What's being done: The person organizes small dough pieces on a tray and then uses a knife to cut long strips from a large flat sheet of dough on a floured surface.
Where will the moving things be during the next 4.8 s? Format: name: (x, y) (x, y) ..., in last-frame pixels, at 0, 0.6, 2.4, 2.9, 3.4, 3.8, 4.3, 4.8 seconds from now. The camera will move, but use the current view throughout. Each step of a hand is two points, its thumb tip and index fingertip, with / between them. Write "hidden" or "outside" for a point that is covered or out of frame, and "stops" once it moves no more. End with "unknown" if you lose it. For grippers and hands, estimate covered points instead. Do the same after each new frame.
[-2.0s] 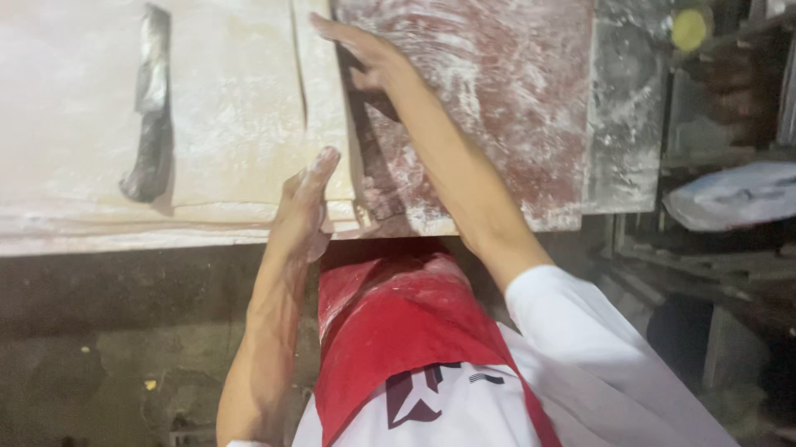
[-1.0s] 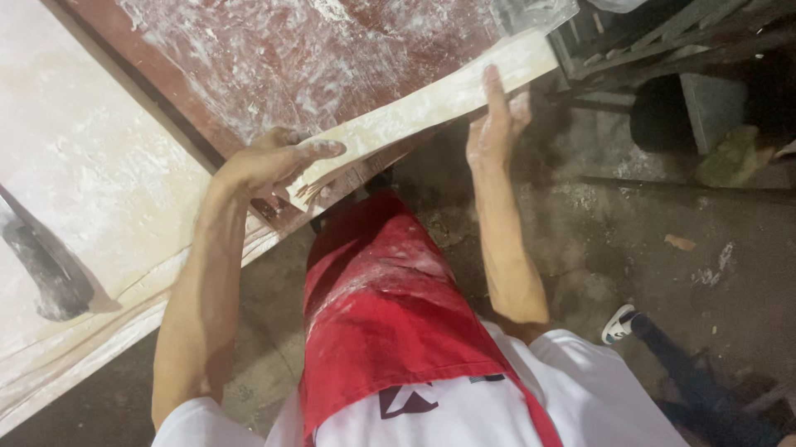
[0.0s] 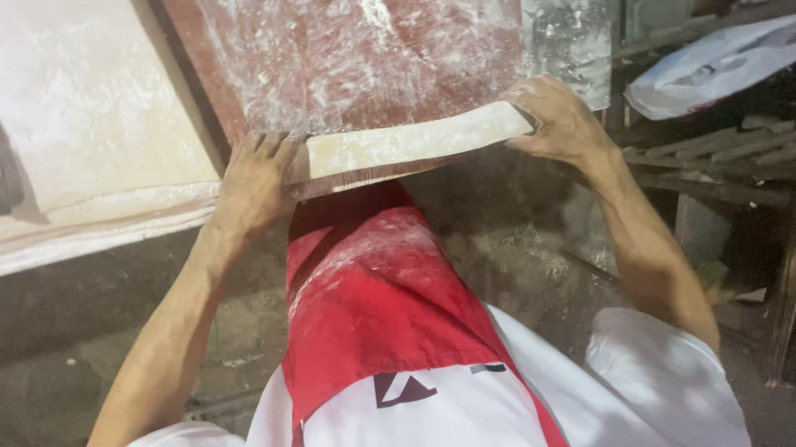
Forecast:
long knife with dark handle: (5, 168) (5, 168) outside outside outside outside outside outside
left hand: (300, 187)/(296, 131) (278, 187)/(269, 133) (47, 51)/(55, 58) (69, 131)/(60, 119) (56, 121)/(55, 109) (55, 140)/(60, 127) (63, 125)/(64, 113) (31, 110)/(58, 112)
right hand: (506, 148)/(502, 92) (399, 197)/(384, 106) outside outside (238, 37)/outside outside (155, 43)/outside outside

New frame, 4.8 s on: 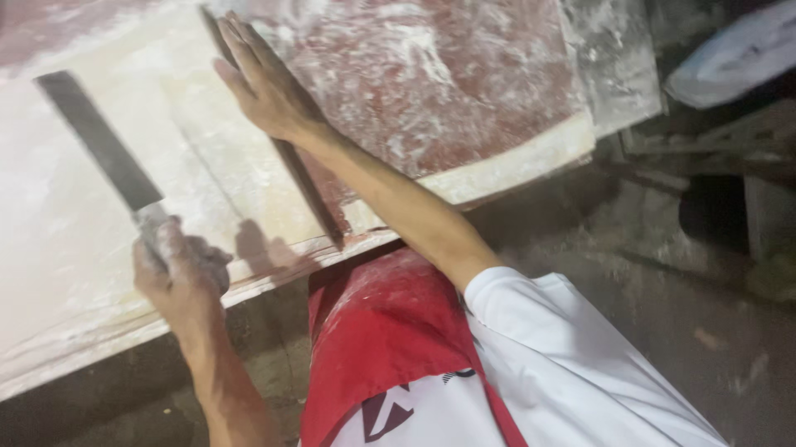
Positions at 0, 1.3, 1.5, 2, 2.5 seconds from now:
long knife with dark handle: (131, 184) (195, 84) (188, 82) (195, 82) (183, 88)
left hand: (169, 229)/(182, 225) (226, 119)/(222, 122) (223, 118)/(216, 122) (226, 115)/(225, 121) (212, 110)/(209, 122)
right hand: (222, 73)/(226, 25) (264, 50)/(255, 15) (262, 51)/(256, 16) (258, 49)/(253, 15) (261, 48)/(265, 17)

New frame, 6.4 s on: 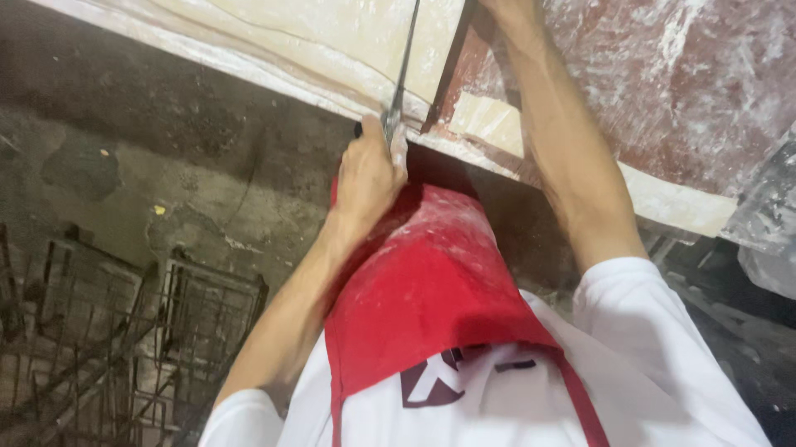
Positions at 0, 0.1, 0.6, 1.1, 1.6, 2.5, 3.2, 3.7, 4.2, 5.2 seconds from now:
long knife with dark handle: (399, 89) (388, 121) (343, 211) outside outside outside (372, 87) (264, 75) outside outside
left hand: (395, 141)/(376, 139) (390, 163)/(370, 162) (344, 251)/(330, 246) outside outside outside (371, 136)/(353, 143) (285, 136)/(277, 126) outside outside

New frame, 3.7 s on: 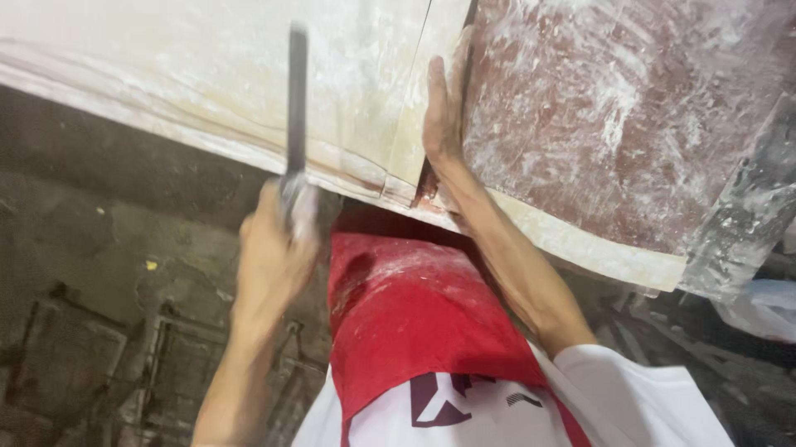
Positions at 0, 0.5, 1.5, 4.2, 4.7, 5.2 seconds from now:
long knife with dark handle: (296, 143) outside outside (365, 106) (362, 145) (324, 227)
left hand: (312, 190)/(303, 183) outside (388, 13)/(372, 5) (368, 139)/(348, 141) (366, 179)/(345, 180) (321, 269)/(305, 261)
right hand: (440, 57)/(475, 20) (476, 20)/outside (473, 25)/outside unknown

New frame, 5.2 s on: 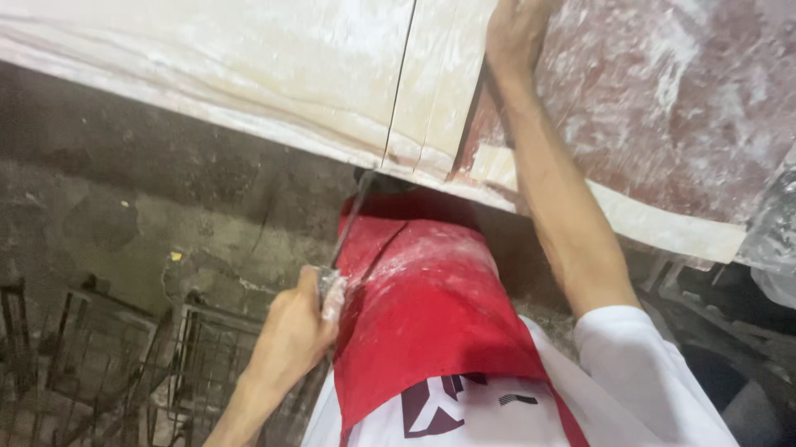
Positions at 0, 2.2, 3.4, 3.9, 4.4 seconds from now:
long knife with dark handle: (342, 242) (339, 293) outside outside outside
left hand: (340, 286)/(324, 277) (339, 324)/(326, 327) outside outside outside
right hand: outside (520, 6)/(513, 3) outside stops

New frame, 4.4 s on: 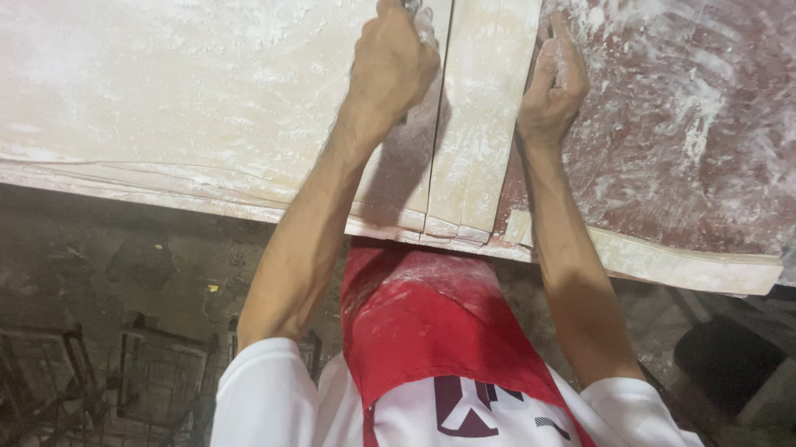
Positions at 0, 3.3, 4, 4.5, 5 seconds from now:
long knife with dark handle: (410, 5) (364, 272) outside outside (398, 164)
left hand: (421, 26)/(402, 34) (370, 298)/(353, 295) outside outside (405, 201)/(385, 207)
right hand: (551, 47)/(554, 15) (569, 5)/outside outside outside (564, 2)/outside

